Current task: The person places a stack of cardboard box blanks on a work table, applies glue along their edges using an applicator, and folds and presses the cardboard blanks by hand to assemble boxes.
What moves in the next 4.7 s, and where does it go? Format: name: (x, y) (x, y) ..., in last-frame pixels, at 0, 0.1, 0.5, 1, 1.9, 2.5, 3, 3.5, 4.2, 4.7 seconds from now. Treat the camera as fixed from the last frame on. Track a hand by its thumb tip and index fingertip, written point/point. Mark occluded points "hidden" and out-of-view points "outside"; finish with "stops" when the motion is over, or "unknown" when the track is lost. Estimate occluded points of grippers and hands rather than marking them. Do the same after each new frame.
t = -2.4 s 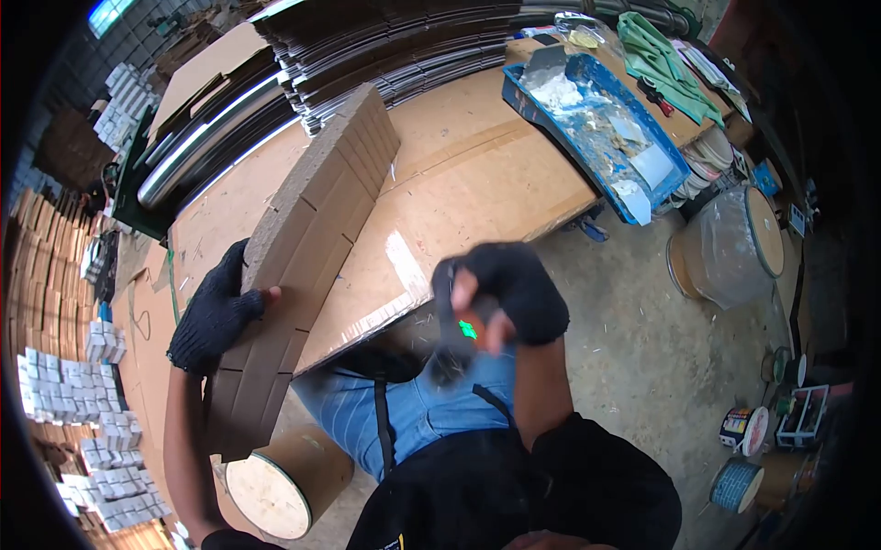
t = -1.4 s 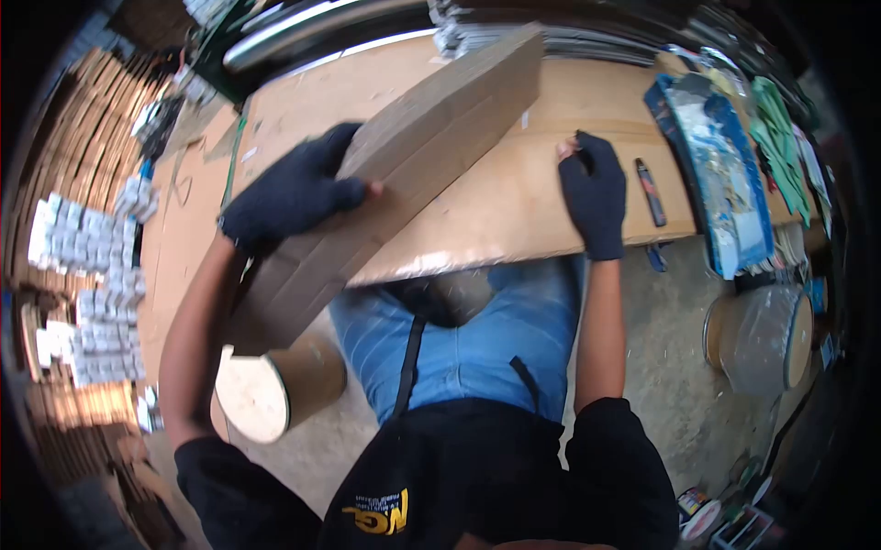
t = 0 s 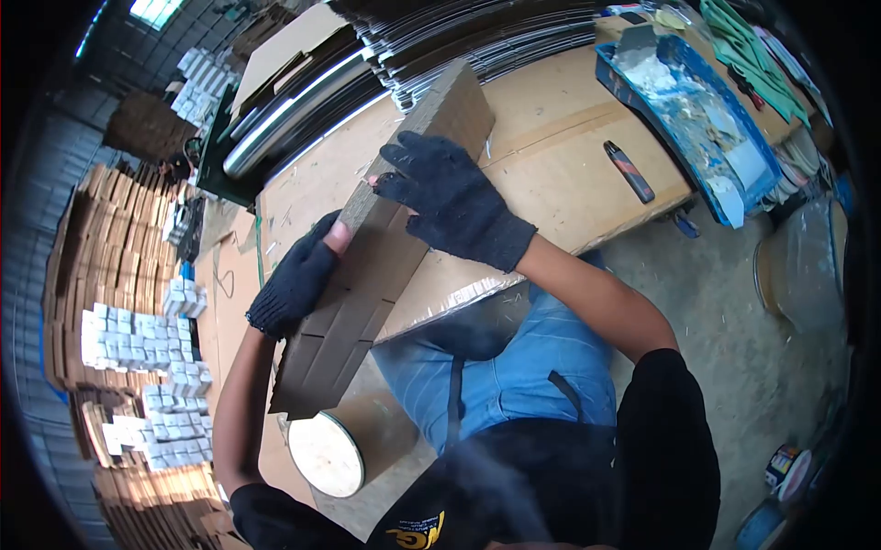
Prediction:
stack of long cardboard box blanks: (381, 241) (378, 244) (383, 233) (382, 230) (382, 229) (381, 227) (383, 224) (386, 220) stops
left hand: (354, 237)/(345, 217) (340, 220)/(348, 226) (340, 224)/(346, 240) (335, 221)/(343, 237) (342, 205)/(347, 218) (343, 205)/(348, 219) (346, 190)/(351, 212) (334, 185)/(350, 207) (348, 178)/(365, 195) (350, 187)/(347, 185)
right hand: (410, 210)/(374, 177) (408, 211)/(374, 177) (403, 216)/(376, 183) (397, 215)/(374, 185) stops

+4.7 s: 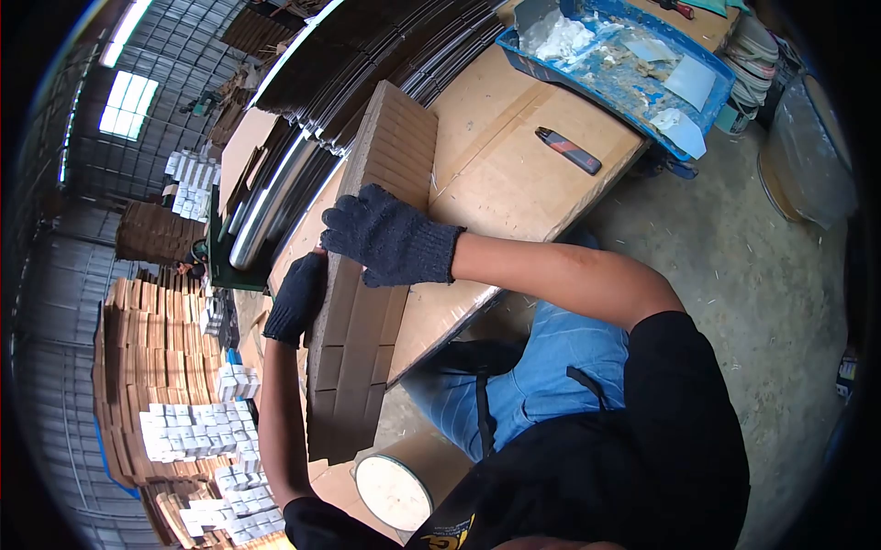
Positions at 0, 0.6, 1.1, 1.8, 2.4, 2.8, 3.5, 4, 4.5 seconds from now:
stack of long cardboard box blanks: (361, 274) (360, 272) (359, 271) (361, 269) (363, 271) (347, 288) (285, 365) (336, 330) (323, 349)
left hand: (323, 258)/(325, 255) (316, 249)/(332, 256) (311, 248)/(332, 250) (317, 242)/(327, 231) (341, 277)/(335, 234) (346, 296)/(333, 245) (352, 379)/(345, 348) (354, 431)/(347, 413) (305, 413)/(300, 409)
right hand: (364, 272)/(338, 240) (365, 275)/(335, 238) (364, 275)/(333, 237) (363, 271)/(325, 236) (362, 268)/(329, 237) (360, 276)/(328, 229) (288, 357)/(292, 327) (336, 314)/(340, 295) (341, 310)/(321, 302)

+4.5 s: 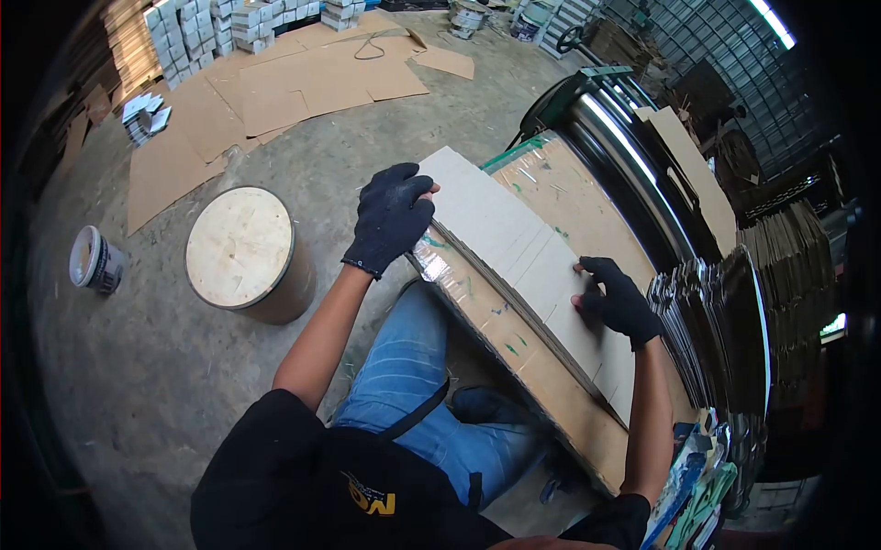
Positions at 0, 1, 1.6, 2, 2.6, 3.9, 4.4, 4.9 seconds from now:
stack of long cardboard box blanks: (540, 272) (544, 278) (602, 339) (620, 359) (613, 349) (610, 350) (613, 346) (587, 316)
flat white glue spreader: (629, 529) (629, 529) (629, 529) (630, 528) (638, 529) hidden (697, 438) (588, 344)
left hand: (425, 198)/(429, 186) (419, 195)/(430, 184) (523, 283)/(509, 245) (561, 335)/(561, 305) (554, 323)/(547, 293) (553, 325)/(547, 312) (555, 330)/(553, 317) (578, 409)/(576, 361)
right hand: (577, 303)/(581, 268) (576, 303)/(580, 272) (660, 473)/(673, 476) (625, 533)/(610, 534) (638, 533)/(637, 537) (686, 459)/(685, 461) (706, 444)/(701, 436) (572, 380)/(593, 359)

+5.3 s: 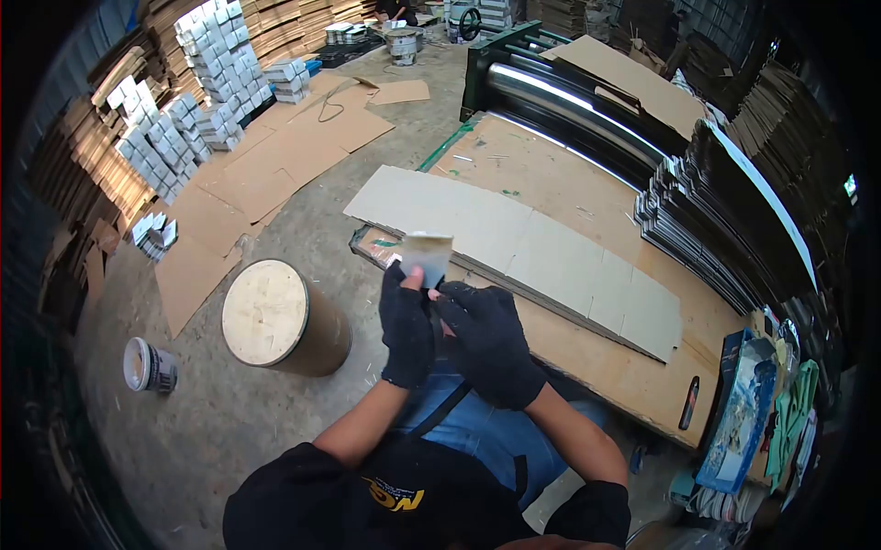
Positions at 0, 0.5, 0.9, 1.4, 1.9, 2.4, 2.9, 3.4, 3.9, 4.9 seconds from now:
stack of long cardboard box blanks: (523, 247) (525, 246) (536, 253) (539, 258) (528, 256) (526, 251) (525, 248) stops
flat white glue spreader: (427, 258) (437, 207) (438, 208) (455, 207) (404, 196) (357, 176) (363, 177) (346, 184) (351, 189) (344, 175)
left hand: (413, 268)/(419, 263) (429, 188)/(413, 188) (433, 193)/(412, 189) (455, 186)/(437, 180) (404, 177)/(392, 176) (358, 162)/(342, 162) (363, 165)/(350, 162) (346, 169)/(338, 178) (353, 180)/(343, 190) (334, 163)/(345, 172)
right hand: (450, 325)/(440, 295) (525, 232)/(531, 227) (526, 235)/(532, 228) (524, 237)/(530, 228) (526, 238)/(532, 229) (527, 236)/(532, 227) (527, 234)/(532, 228) (527, 234)/(533, 228) (525, 235)/(531, 227) (511, 235)/(538, 211)

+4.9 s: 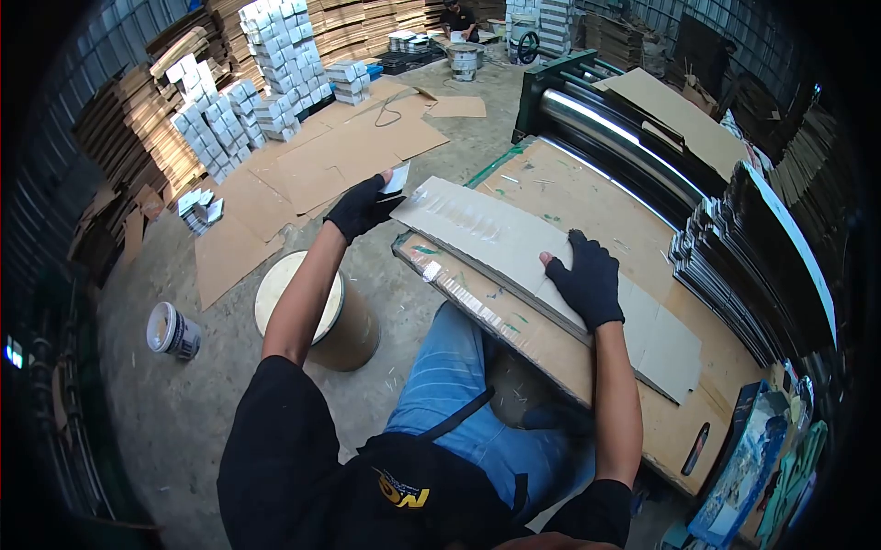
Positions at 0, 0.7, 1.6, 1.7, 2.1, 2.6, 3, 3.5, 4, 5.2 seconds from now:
stack of long cardboard box blanks: (553, 269) (555, 282) (559, 287) (559, 288) (557, 288) (564, 290) (577, 303) stops
flat white glue spreader: (395, 180) (401, 215) (412, 203) (423, 212) (428, 205) (434, 207) (509, 255) (518, 259) (522, 264) (503, 248)
left hand: (387, 168)/(396, 178) (392, 199)/(401, 209) (405, 182)/(391, 186) (415, 190)/(402, 194) (423, 183)/(405, 189) (442, 200)/(426, 199) (509, 235)/(483, 236) (518, 234)/(490, 239) (521, 241)/(490, 245) (508, 228)/(479, 228)
right hand: (546, 258)/(575, 238) (555, 278)/(582, 253) (558, 283)/(585, 258) (558, 283)/(585, 258) (557, 283)/(585, 257) (559, 284)/(585, 258) (558, 285)/(585, 262) (558, 284)/(583, 261) (559, 283)/(584, 262) (570, 276)/(584, 262)

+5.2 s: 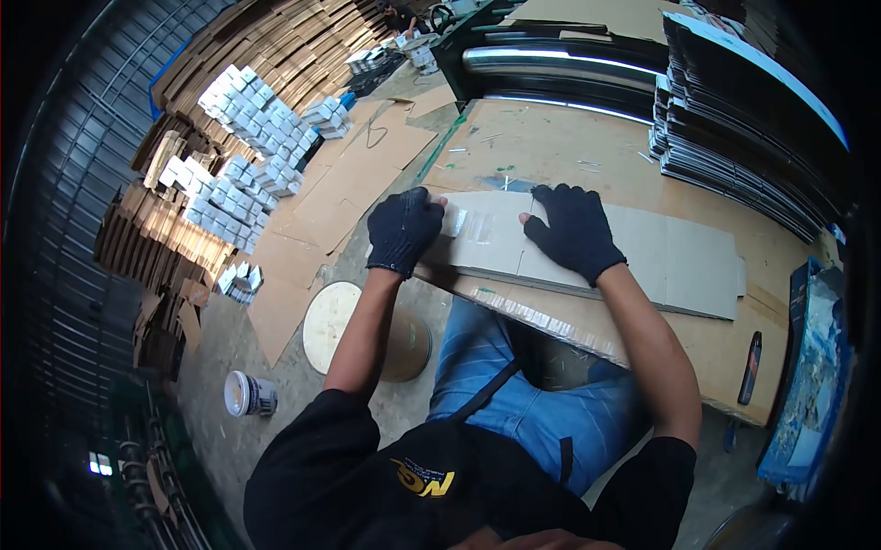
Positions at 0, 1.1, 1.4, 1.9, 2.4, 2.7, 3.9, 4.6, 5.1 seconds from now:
flat white glue spreader: (452, 219) (405, 217) (469, 226) (459, 225) (439, 221) (397, 221) (388, 225) (394, 217) (417, 214)
left hand: (445, 199)/(424, 210) (395, 197)/(380, 209) (456, 208)/(438, 220) (443, 204)/(425, 217) (425, 204)/(411, 221) (394, 205)/(376, 215) (380, 211)/(373, 225) (388, 195)/(373, 207) (410, 192)/(392, 204)

